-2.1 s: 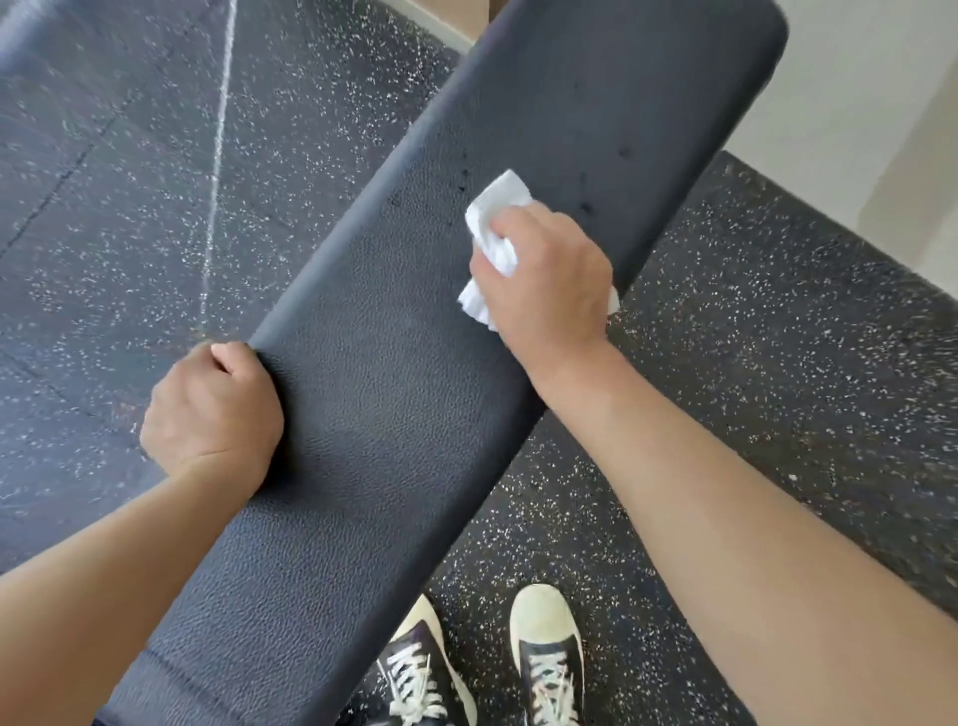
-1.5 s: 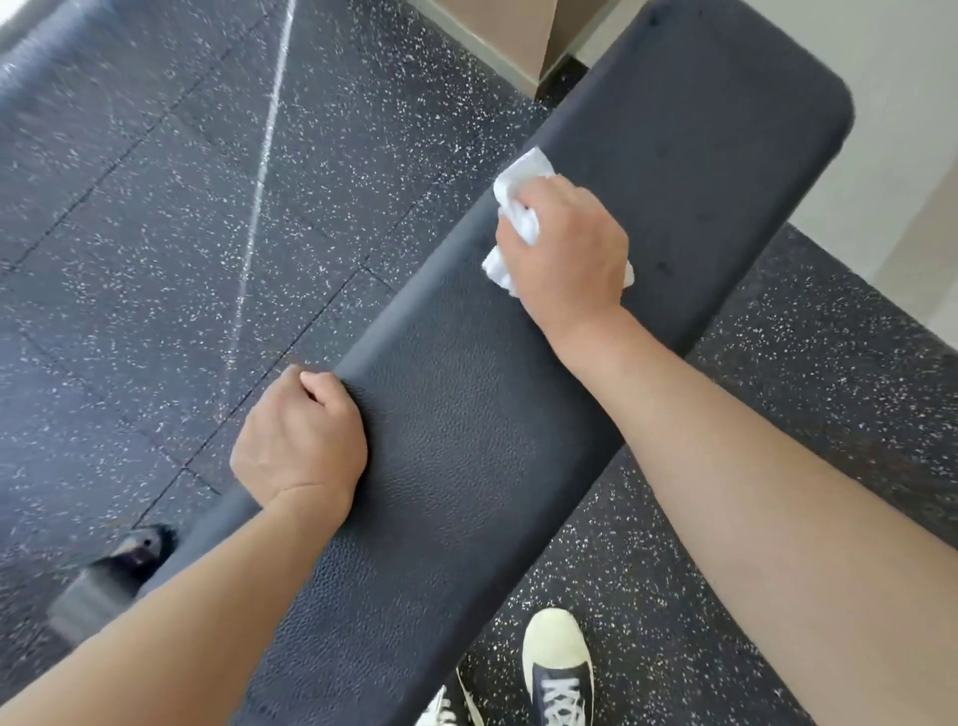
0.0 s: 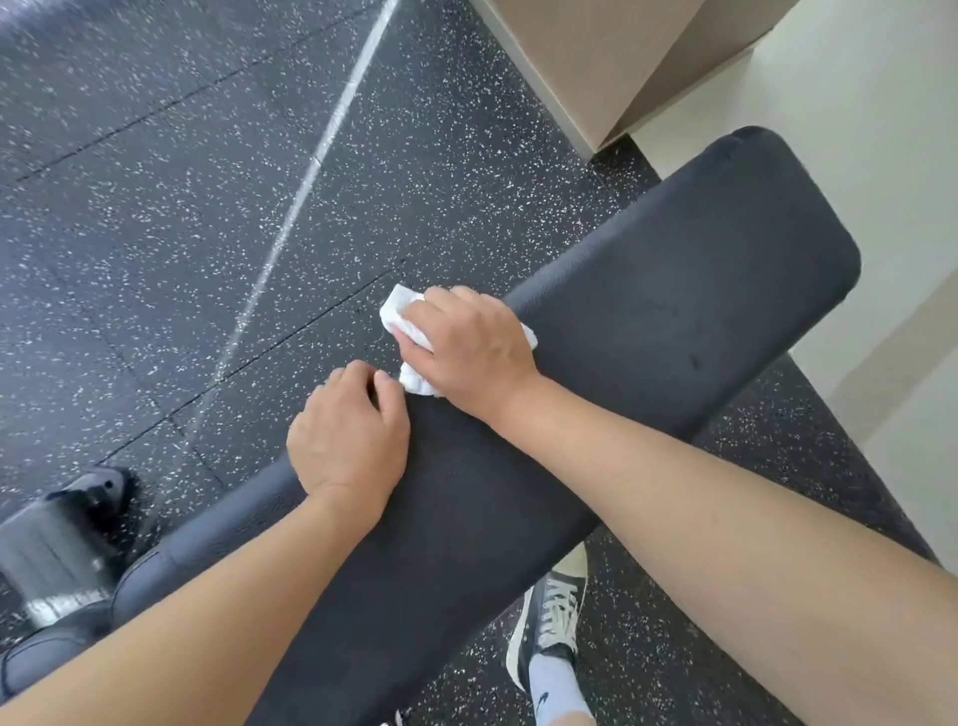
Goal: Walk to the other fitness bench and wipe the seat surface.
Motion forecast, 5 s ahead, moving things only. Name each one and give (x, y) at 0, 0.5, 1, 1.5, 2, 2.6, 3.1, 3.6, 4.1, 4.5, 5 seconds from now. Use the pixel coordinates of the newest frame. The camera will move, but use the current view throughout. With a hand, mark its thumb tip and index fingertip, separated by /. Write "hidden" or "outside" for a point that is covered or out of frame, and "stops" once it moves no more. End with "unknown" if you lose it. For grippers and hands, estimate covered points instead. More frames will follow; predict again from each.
crumpled white tissue paper: (412, 329) (533, 312) (707, 327) (694, 343) (573, 368) (618, 264) (740, 350) (650, 228) (703, 233) (718, 228) (661, 226)
left hand: (373, 378)/(378, 404) (438, 362)/(424, 349) (539, 262)/(522, 301) (527, 258)/(509, 297) (525, 263)/(510, 302) (520, 262)/(510, 299) (519, 262)/(515, 292) (521, 264)/(513, 299) (523, 266)/(515, 295) (524, 265)/(516, 292) (524, 264)/(522, 291)
right hand: (407, 330)/(430, 336) (538, 324)/(546, 321) (708, 334)/(713, 332) (699, 357)/(703, 350) (572, 397)/(583, 386) (615, 282)/(628, 282) (753, 343)/(744, 346) (653, 240)/(664, 244) (698, 241)/(714, 255) (721, 232)/(730, 245) (654, 244)/(674, 250)

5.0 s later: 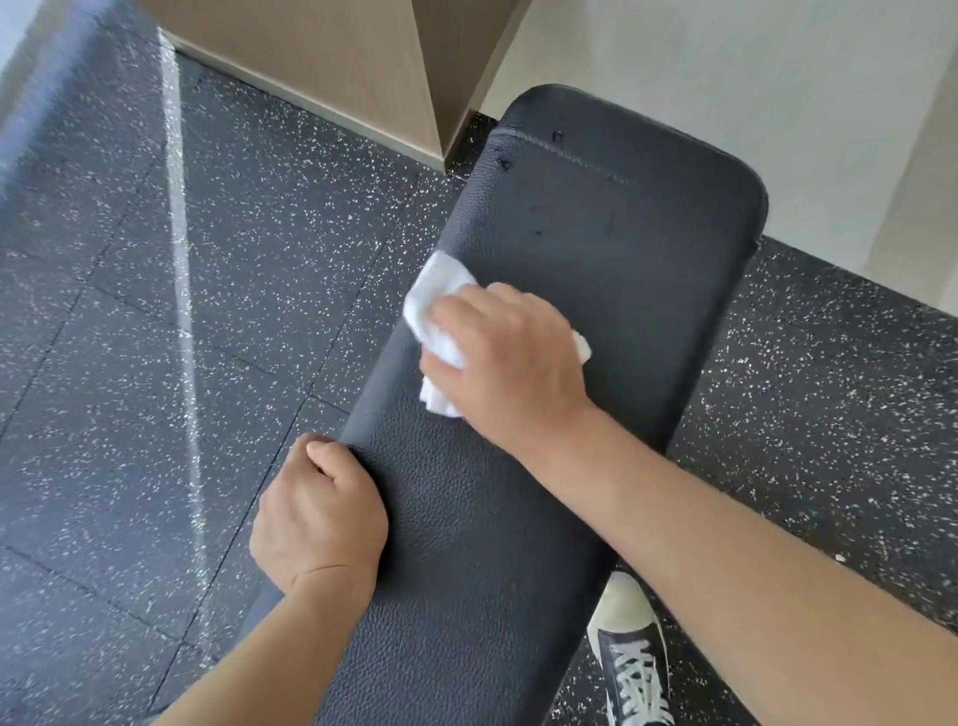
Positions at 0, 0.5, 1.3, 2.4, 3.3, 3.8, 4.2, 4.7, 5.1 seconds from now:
crumpled white tissue paper: (436, 323) (596, 300) (620, 273) (426, 331) (668, 246) (513, 184) (569, 185) (578, 210) (474, 131)
left hand: (304, 454)/(339, 464) (305, 455)/(337, 470) (307, 453)/(333, 478) (308, 450)/(333, 480) (397, 269)/(417, 312) (393, 271)/(419, 304) (394, 273)/(419, 300) stops
right hand: (444, 345)/(465, 345) (599, 298)/(609, 311) (625, 277)/(642, 288) (440, 349)/(452, 342) (670, 257)/(695, 266) (521, 207)/(533, 208) (573, 191)/(594, 210) (595, 210)/(602, 229) (476, 131)/(498, 155)

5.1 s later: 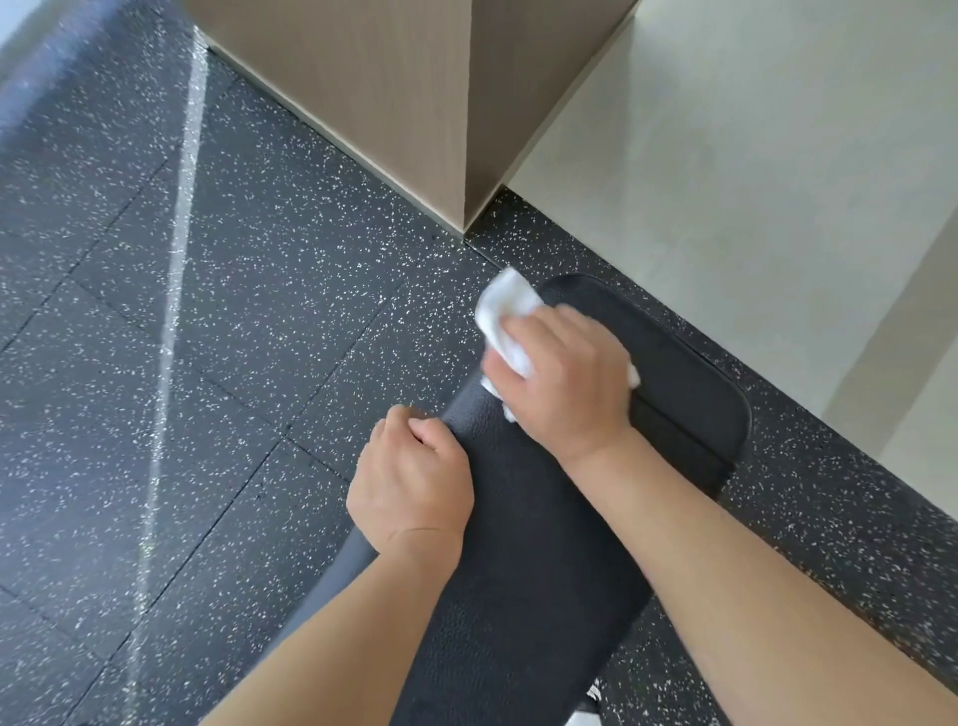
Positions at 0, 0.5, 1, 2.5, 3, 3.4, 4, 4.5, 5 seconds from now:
crumpled white tissue paper: (506, 326) (636, 463) (498, 326) (713, 435) (513, 253) (693, 394) (626, 291) (614, 292) (753, 398)
left hand: (405, 425)/(423, 439) (403, 429)/(420, 442) (404, 429)/(418, 442) (450, 360)/(460, 382) (448, 361)/(463, 389) (456, 363)/(466, 384) (461, 359)/(474, 369) (460, 360)/(473, 372) (459, 361)/(456, 380)
right hand: (508, 327)/(524, 353) (644, 465)/(646, 464) (497, 349)/(516, 355) (718, 437)/(720, 428) (525, 252)/(533, 267) (698, 395)/(703, 392) (607, 268)/(643, 299) (603, 266)/(636, 295) (757, 385)/(752, 413)

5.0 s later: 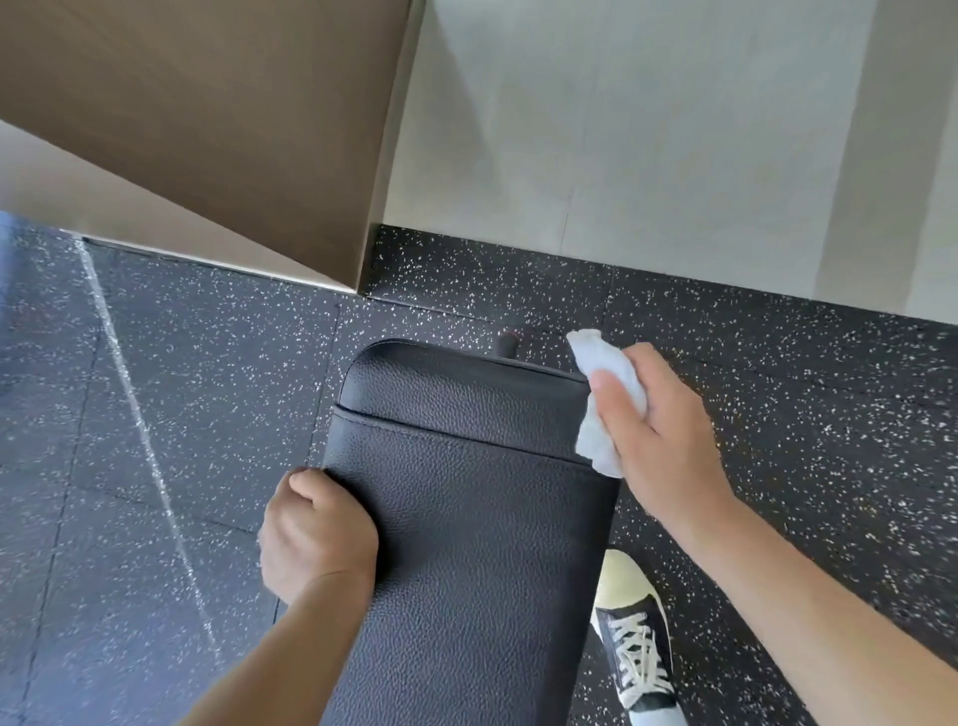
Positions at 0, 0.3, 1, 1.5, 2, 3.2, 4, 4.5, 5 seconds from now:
crumpled white tissue paper: (603, 392) (598, 371) (605, 606) outside (627, 505) outside outside outside outside
left hand: (291, 486)/(324, 488) (285, 482)/(311, 480) outside/(415, 702) outside/(412, 701) outside/(407, 696) outside/(409, 720) outside stops
right hand: (599, 378)/(611, 407) (606, 353)/(611, 388) (618, 586)/(614, 615) outside (642, 492)/(636, 518) outside outside outside outside

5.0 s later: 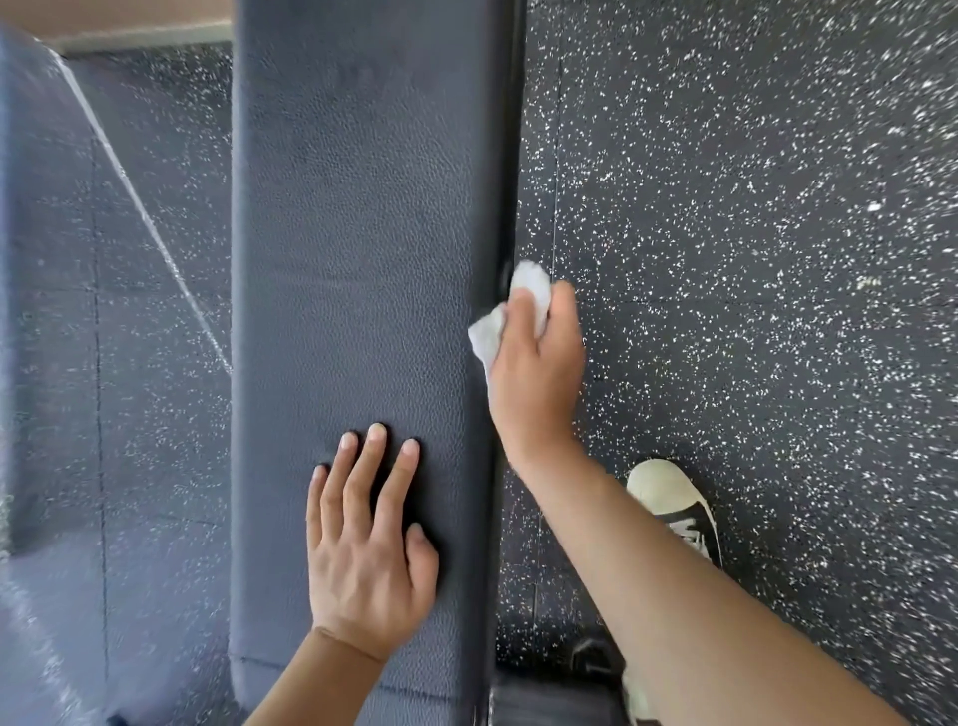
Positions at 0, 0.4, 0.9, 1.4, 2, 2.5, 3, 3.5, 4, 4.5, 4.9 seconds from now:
crumpled white tissue paper: (512, 311) (503, 527) (503, 435) (460, 523) (262, 400) (245, 381) (207, 469) (236, 577) (240, 693) (240, 391) (227, 455)
left hand: (415, 516)/(406, 436) (410, 518)/(400, 439) (408, 521)/(400, 445) (398, 522)/(372, 454) (406, 514)/(373, 445) (397, 522)/(382, 453) (255, 673)/(244, 637) (236, 718)/(275, 714) (243, 725)/(263, 720) (218, 572)/(263, 563) (204, 519)/(261, 522)
right hand: (525, 297)/(522, 321) (510, 519)/(508, 539) (521, 420)/(518, 435) (457, 542)/(476, 542) (272, 408)/(273, 401) (248, 390)/(259, 377) (188, 468)/(212, 446) (211, 580)/(232, 560) (224, 686)/(228, 672) (212, 395)/(242, 379) (199, 453)/(216, 432)

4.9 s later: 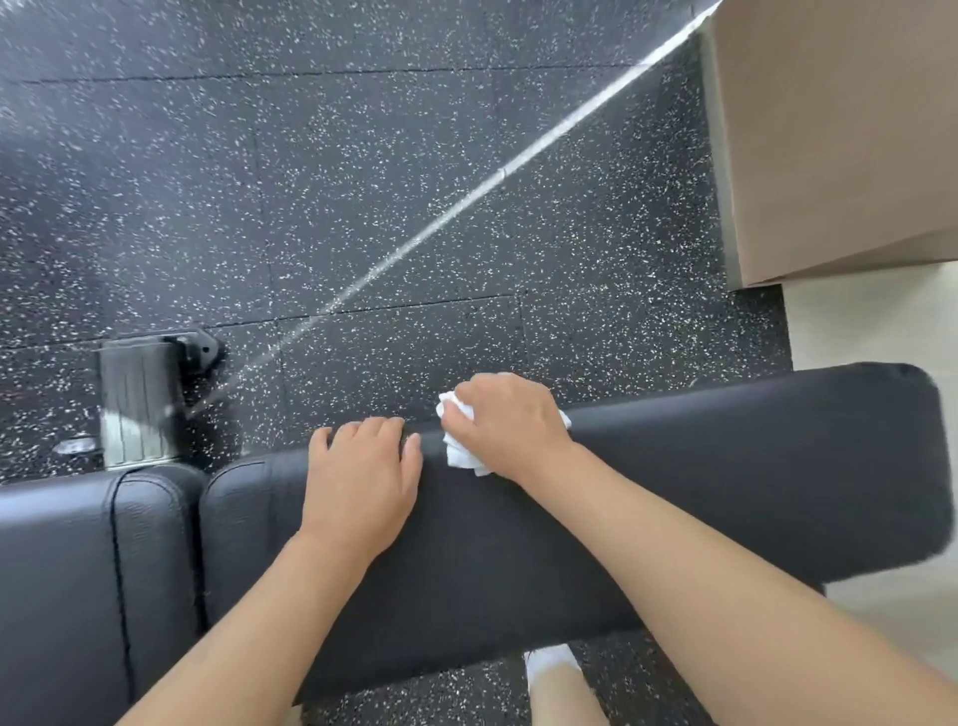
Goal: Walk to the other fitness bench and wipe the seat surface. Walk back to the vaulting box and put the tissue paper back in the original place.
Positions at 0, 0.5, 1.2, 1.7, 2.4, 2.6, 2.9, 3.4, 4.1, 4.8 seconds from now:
crumpled white tissue paper: (460, 431) (635, 402) (796, 377) (807, 376) (853, 390) (917, 400) (732, 497) (838, 471) (641, 441) hidden
left hand: (407, 434)/(397, 458) (528, 429)/(501, 431) (689, 403)/(650, 412) (711, 372)/(680, 406) (707, 378)/(674, 406) (703, 378)/(676, 407) (703, 376)/(675, 406) (689, 418)/(675, 395) (337, 369)/(335, 317) unknown
right hand: (452, 397)/(478, 419) (637, 370)/(653, 396) (795, 351)/(812, 379) (811, 353)/(818, 374) (861, 402)/(865, 402) (914, 409)/(917, 416) (744, 522)/(739, 512) (825, 477)/(835, 493) (639, 436)/(649, 427) unknown

